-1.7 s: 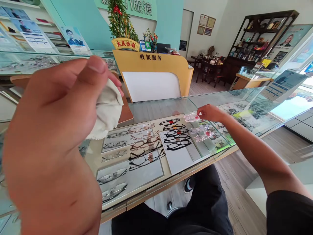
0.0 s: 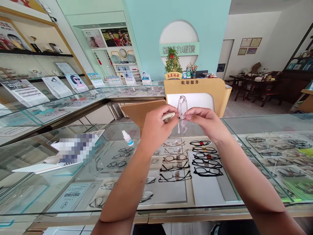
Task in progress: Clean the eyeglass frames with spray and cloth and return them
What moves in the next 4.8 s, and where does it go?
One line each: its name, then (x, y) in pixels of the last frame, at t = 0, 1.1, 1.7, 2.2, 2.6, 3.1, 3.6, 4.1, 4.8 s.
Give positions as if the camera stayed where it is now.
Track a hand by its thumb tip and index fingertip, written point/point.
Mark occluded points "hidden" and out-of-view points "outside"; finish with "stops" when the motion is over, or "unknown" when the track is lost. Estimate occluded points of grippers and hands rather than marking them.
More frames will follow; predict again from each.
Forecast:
clear eyeglasses with red tag: (182, 114) (201, 100) (213, 96) (247, 87) (235, 93) (240, 89) (208, 105) (187, 115) (182, 121)
cream cleaning cloth: (169, 117) (184, 116) (176, 126) (128, 142) (127, 141) (127, 141) (174, 139) (171, 137) hidden
small white spray bottle: (128, 138) (128, 138) (128, 138) (128, 138) (128, 138) (113, 136) (167, 122) (161, 123) (168, 123)
left hand: (177, 116)/(178, 116) (185, 119)/(189, 114) (194, 126)/(189, 123) (112, 117)/(122, 129) (132, 133)/(117, 134) (124, 130)/(121, 131) (158, 94)/(165, 121) (142, 97)/(164, 129) (173, 111)/(172, 133)
right hand: (185, 117)/(184, 117) (202, 107)/(200, 111) (217, 98)/(201, 104) (249, 90)/(243, 94) (238, 94)/(235, 96) (240, 93)/(237, 96) (208, 108)/(208, 112) (187, 118)/(187, 121) (183, 124)/(183, 128)

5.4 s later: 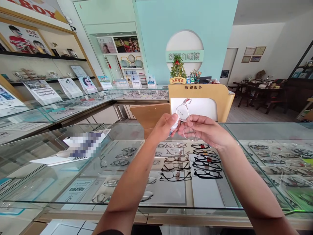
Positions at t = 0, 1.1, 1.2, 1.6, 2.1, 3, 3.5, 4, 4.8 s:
clear eyeglasses with red tag: (186, 121) (195, 110) (196, 111) (197, 111) (197, 111) (196, 112) (197, 111) (201, 107) (195, 109)
cream cleaning cloth: hidden hidden hidden hidden hidden hidden (150, 125) (180, 123) (183, 124)
small white spray bottle: (175, 123) (174, 123) (169, 119) (150, 129) (155, 132) (159, 142) (162, 146) stops
left hand: (176, 114)/(176, 132) (182, 120)/(174, 132) (176, 118)/(171, 123) (154, 124)/(152, 130) (161, 135)/(155, 137) (166, 142)/(160, 141) (150, 119)/(150, 109) (180, 106)/(179, 109) (181, 107)/(175, 114)
right hand: (187, 122)/(186, 125) (197, 109)/(195, 112) (198, 109)/(196, 112) (199, 109)/(196, 112) (199, 109)/(196, 112) (198, 110)/(194, 112) (199, 110)/(196, 112) (203, 106)/(201, 110) (197, 109)/(195, 113)

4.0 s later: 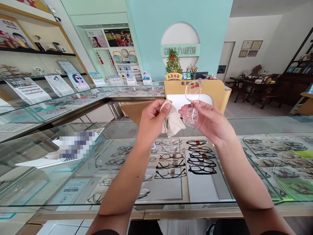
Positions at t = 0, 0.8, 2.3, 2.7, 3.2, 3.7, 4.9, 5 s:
clear eyeglasses with red tag: (192, 104) (187, 106) (185, 107) stops
cream cleaning cloth: (173, 121) (175, 121) (181, 128) (182, 124) (184, 123) (183, 125) (183, 127) (184, 128)
left hand: (171, 104)/(171, 106) (172, 104)/(167, 112) (186, 115)/(175, 115) (191, 121)/(188, 120) (192, 120)/(190, 115) (187, 114)/(187, 122) (189, 115)/(189, 118) (189, 116)/(189, 121)
right hand: (194, 103)/(192, 108) (188, 106)/(187, 111) (185, 107)/(183, 110) (185, 107)/(184, 110) (185, 106)/(186, 111) (186, 107)/(189, 113) (184, 106)/(183, 111) (185, 106)/(184, 111)

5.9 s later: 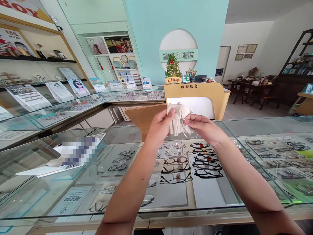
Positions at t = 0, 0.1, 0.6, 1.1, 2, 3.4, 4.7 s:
clear eyeglasses with red tag: (184, 121) (185, 121) (184, 124) (186, 122) (186, 124) (194, 115) (186, 101)
cream cleaning cloth: (178, 120) (179, 120) (178, 123) (181, 125) (180, 122) (170, 122) (162, 117)
left hand: (177, 108)/(179, 116) (181, 112)/(181, 115) (180, 110)/(179, 117) (188, 119)/(184, 117) (176, 107)/(178, 118) (187, 120)/(173, 100) (175, 111)/(161, 93)
right hand: (185, 121)/(185, 124) (186, 121)/(186, 124) (184, 123)/(180, 127) (186, 123)/(180, 124) (188, 123)/(186, 126) (200, 118)/(202, 112) (202, 116)/(215, 94)

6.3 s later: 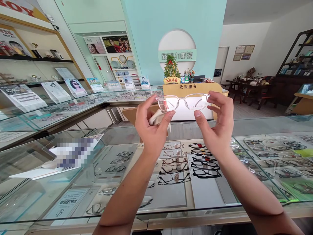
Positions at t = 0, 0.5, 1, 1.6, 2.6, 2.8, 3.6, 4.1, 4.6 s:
clear eyeglasses with red tag: (183, 102) (182, 104) (181, 102) (181, 104) (179, 104) (181, 105) (184, 107) (182, 109) (191, 109)
cream cleaning cloth: (158, 118) (156, 121) (158, 118) (158, 121) (157, 119) (157, 121) (163, 123) (163, 125) (171, 141)
left hand: (173, 112)/(155, 96) (175, 113)/(156, 97) (175, 112)/(155, 95) (176, 114)/(154, 98) (174, 113)/(152, 96) (176, 115)/(152, 97) (181, 116)/(159, 99) (181, 118)/(158, 101) (180, 106)/(182, 114)
right hand: (198, 113)/(207, 95) (196, 114)/(205, 97) (195, 116)/(208, 96) (194, 114)/(200, 96) (206, 110)/(205, 97) (209, 107)/(206, 98) (210, 102)/(205, 105) (209, 102)/(200, 104) (189, 120)/(187, 114)

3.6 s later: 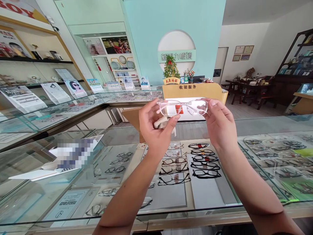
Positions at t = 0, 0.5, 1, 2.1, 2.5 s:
clear eyeglasses with red tag: (183, 108) (182, 109) (190, 110) (227, 145) (223, 144)
cream cleaning cloth: (162, 123) (162, 125) (170, 141) (163, 130) (163, 130)
left hand: (180, 117)/(158, 100) (180, 118)/(157, 102) (179, 107)/(181, 115) (165, 102)/(170, 114) (168, 102)/(168, 115)
right hand: (209, 102)/(204, 105) (208, 102)/(199, 105) (189, 121)/(186, 115) (235, 152)/(234, 152) (233, 153)/(230, 154)

